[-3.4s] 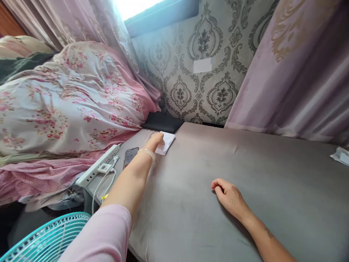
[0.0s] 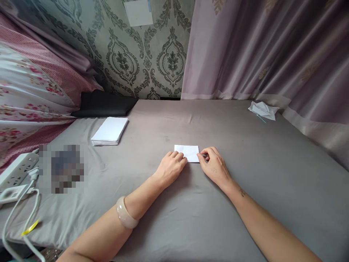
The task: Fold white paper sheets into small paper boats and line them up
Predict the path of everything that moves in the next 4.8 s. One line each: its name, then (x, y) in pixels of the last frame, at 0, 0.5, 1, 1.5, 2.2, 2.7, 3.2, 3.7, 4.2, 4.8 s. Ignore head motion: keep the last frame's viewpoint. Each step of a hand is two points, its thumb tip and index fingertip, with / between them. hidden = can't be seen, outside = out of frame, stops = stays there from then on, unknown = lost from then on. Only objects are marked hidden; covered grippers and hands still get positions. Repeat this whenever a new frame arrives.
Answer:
white paper sheet: (187, 153) (191, 154) (199, 147) (192, 154) stops
left hand: (184, 162)/(184, 163) (184, 155)/(185, 155) (182, 155)/(184, 144) (185, 162)/(187, 161) (182, 166)/(188, 161) (184, 158)/(184, 162) (183, 156)/(181, 163) (183, 156)/(180, 163) (183, 157)/(182, 157) (185, 173)/(189, 163)
right hand: (198, 155)/(200, 156) (199, 155)/(197, 156) (207, 157)/(199, 156) (200, 164)/(190, 157) (201, 167)/(188, 160) (197, 160)/(195, 164) (196, 155)/(200, 163) (195, 155)/(201, 162) (196, 156)/(200, 161) (190, 175)/(183, 160)

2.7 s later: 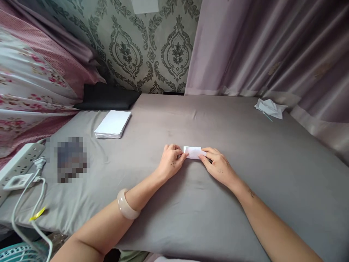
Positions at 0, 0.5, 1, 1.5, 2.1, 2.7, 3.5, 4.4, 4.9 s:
white paper sheet: (194, 153) (193, 152) (192, 152) (193, 152) (194, 151) (192, 153) (197, 151) (193, 149) (192, 145)
left hand: (188, 154)/(186, 158) (186, 152)/(183, 159) (186, 152)/(182, 159) (186, 152)/(184, 152) (187, 168)/(192, 159) (182, 170)/(184, 172) (189, 158)/(190, 157) (184, 158)/(189, 152) (192, 163)/(196, 157)
right hand: (201, 156)/(198, 160) (199, 151)/(203, 159) (198, 151)/(204, 159) (199, 152)/(203, 157) (192, 170)/(186, 156) (195, 167)/(196, 157) (200, 157)/(202, 142) (202, 157)/(194, 157) (202, 159)/(194, 151)

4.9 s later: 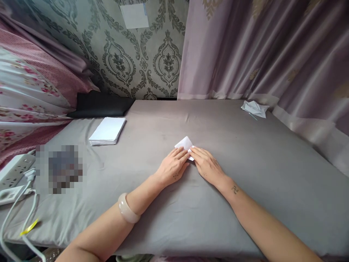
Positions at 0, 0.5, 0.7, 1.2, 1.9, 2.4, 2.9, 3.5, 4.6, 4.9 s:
left hand: (187, 163)/(190, 157) (183, 157)/(185, 160) (182, 156)/(184, 158) (183, 154)/(182, 156) (183, 154)/(181, 158) (182, 155)/(187, 156) (179, 161)/(186, 160) (178, 147)/(178, 140) (185, 162)/(186, 165) (182, 157)/(181, 160)
right hand: (196, 159)/(188, 152) (197, 159)/(192, 157) (196, 157)/(193, 158) (194, 152)/(195, 156) (194, 151)/(196, 154) (196, 151)/(198, 153) (184, 166)/(185, 155) (185, 165)/(187, 157) (197, 165)/(188, 165) (198, 165)/(188, 165)

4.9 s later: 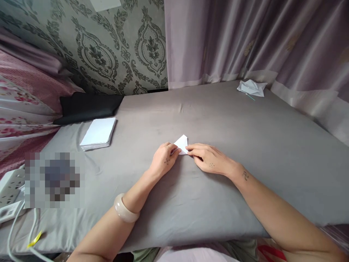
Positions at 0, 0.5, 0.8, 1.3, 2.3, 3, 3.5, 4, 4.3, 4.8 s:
left hand: (179, 150)/(179, 153) (179, 149)/(179, 150) (180, 149)/(179, 151) (178, 149)/(178, 145) (176, 146)/(177, 144) (190, 173)/(182, 155) (174, 150)/(171, 146) (176, 148)/(175, 148) (175, 141)/(176, 141) (176, 146)/(177, 142)
right hand: (196, 155)/(186, 158) (197, 155)/(187, 158) (200, 156)/(184, 156) (202, 157)/(184, 157) (193, 156)/(185, 160) (192, 156)/(180, 151) (193, 156)/(182, 156) (193, 154)/(185, 157) (183, 150)/(183, 154) (179, 149)/(180, 133)

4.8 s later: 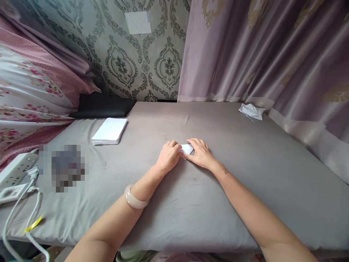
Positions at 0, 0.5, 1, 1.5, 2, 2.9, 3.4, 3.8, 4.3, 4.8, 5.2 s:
left hand: (181, 152)/(181, 149) (182, 153)/(181, 145) (182, 153)/(180, 148) (181, 151)/(181, 147) (179, 148)/(181, 150) (176, 152)/(178, 154) (178, 161)/(179, 157) (180, 149)/(175, 152) (182, 153)/(179, 150) (182, 146)/(182, 147) (179, 152)/(179, 155)
right hand: (183, 156)/(186, 142) (184, 156)/(185, 143) (184, 156)/(185, 145) (186, 150)/(186, 145) (189, 148)/(186, 149) (193, 152)/(189, 152) (184, 156)/(181, 149) (189, 149)/(190, 152) (189, 152)/(186, 140) (196, 146)/(190, 147) (192, 153)/(189, 155)

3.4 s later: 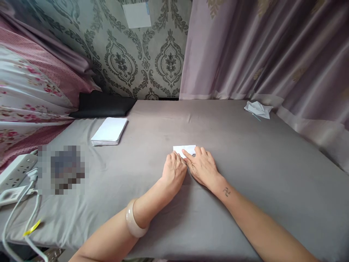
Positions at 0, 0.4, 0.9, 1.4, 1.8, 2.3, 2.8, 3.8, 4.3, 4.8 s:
left hand: (179, 164)/(180, 159) (182, 151)/(177, 154) (184, 154)/(181, 151) (183, 148)/(184, 149) (180, 154)/(181, 156) (177, 150)/(177, 154) (176, 150)/(174, 154) (176, 151)/(174, 148) (183, 161)/(184, 161) (177, 165)/(180, 167)
right hand: (185, 158)/(183, 150) (191, 151)/(192, 154) (191, 153)/(188, 141) (198, 147)/(192, 149) (195, 155)/(191, 157) (194, 150)/(194, 155) (194, 151)/(197, 156) (196, 151)/(200, 154) (189, 157)/(181, 155) (193, 162)/(187, 155)

